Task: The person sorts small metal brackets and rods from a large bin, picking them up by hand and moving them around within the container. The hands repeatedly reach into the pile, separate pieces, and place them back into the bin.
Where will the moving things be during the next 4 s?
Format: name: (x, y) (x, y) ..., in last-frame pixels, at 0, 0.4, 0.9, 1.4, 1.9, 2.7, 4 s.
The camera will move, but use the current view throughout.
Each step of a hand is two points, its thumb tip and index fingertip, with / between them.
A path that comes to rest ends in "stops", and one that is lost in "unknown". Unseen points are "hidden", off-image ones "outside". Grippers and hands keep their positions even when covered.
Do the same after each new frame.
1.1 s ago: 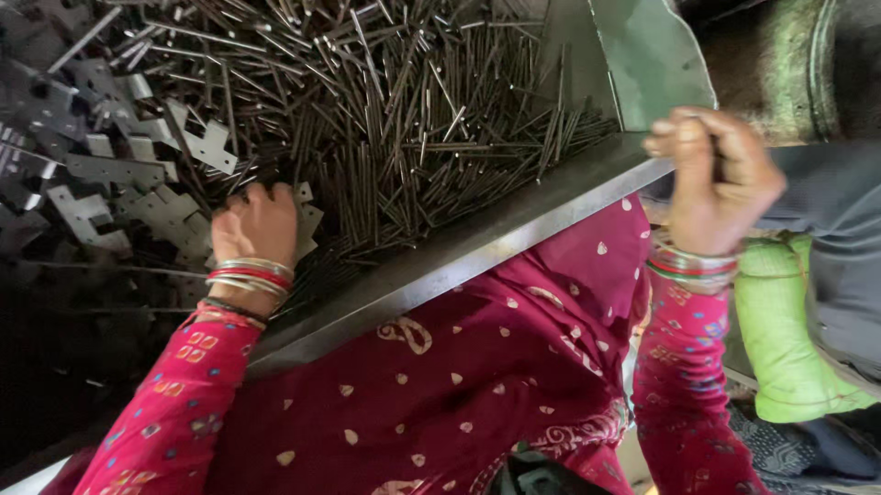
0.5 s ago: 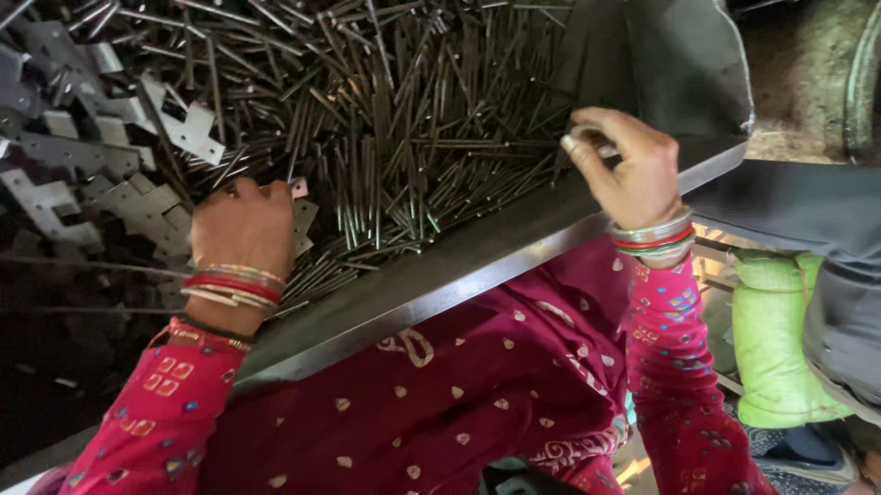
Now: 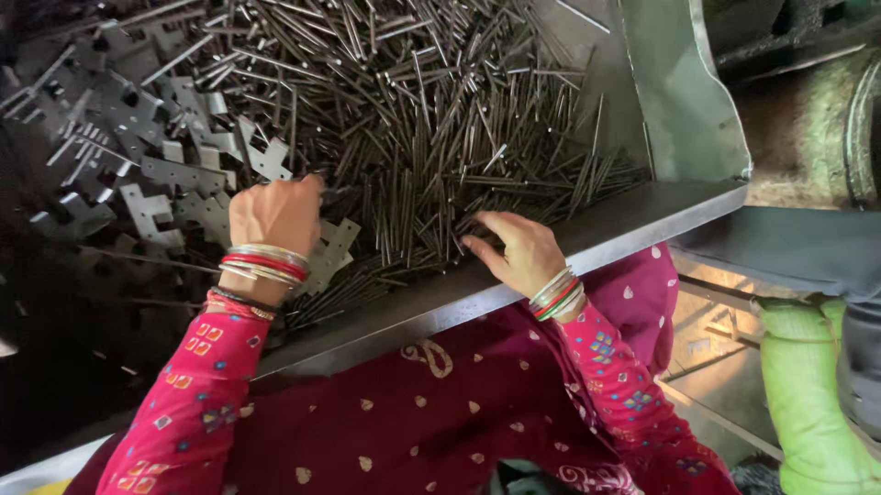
notched metal hinge plate: hidden outside outside outside (358, 174) (278, 265) (278, 265)
notched metal hinge plate: hidden outside outside outside (444, 51) (236, 153) hidden
notched metal hinge plate: hidden hidden hidden hidden (478, 109) (428, 115) hidden
thin metal rod: (337, 191) (337, 171) (347, 195) (340, 187) (306, 174) hidden hidden
left hand: (306, 197)/(309, 196) (313, 188)/(308, 185) (318, 211)/(317, 206) (320, 200)/(316, 197) (312, 158)/(298, 161) (260, 127)/(272, 119) (228, 198)/(215, 193)
right hand: (468, 242)/(479, 218) (495, 129)/(505, 123) outside outside (468, 74)/(470, 63) (408, 104)/(389, 98) (380, 202)/(387, 176)

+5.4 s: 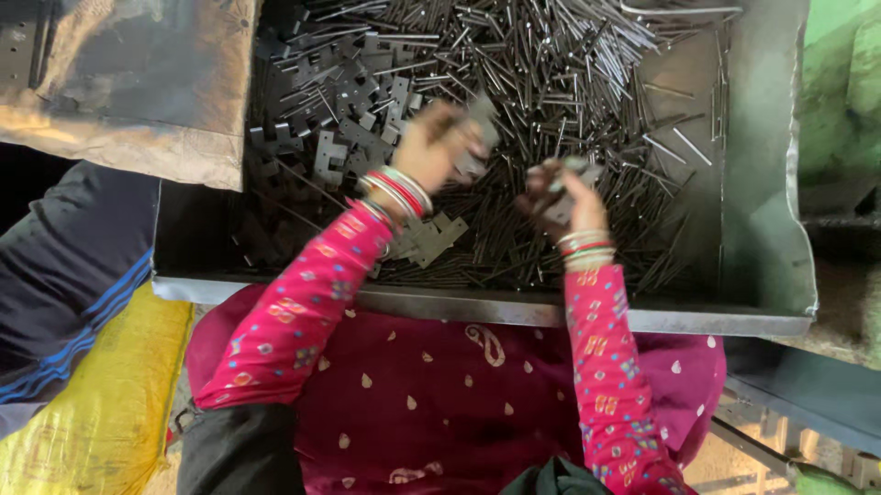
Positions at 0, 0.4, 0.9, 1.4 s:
metal hinge bracket: (475, 135) (422, 72) (120, 48) (120, 48)
left hand: (472, 132)/(473, 116) (395, 112)/(406, 94) (283, 39)/(248, 26) (429, 189)/(428, 178)
right hand: (566, 167)/(551, 166) (475, 239)/(486, 196) (461, 264)/(473, 248) (464, 238)/(472, 231)

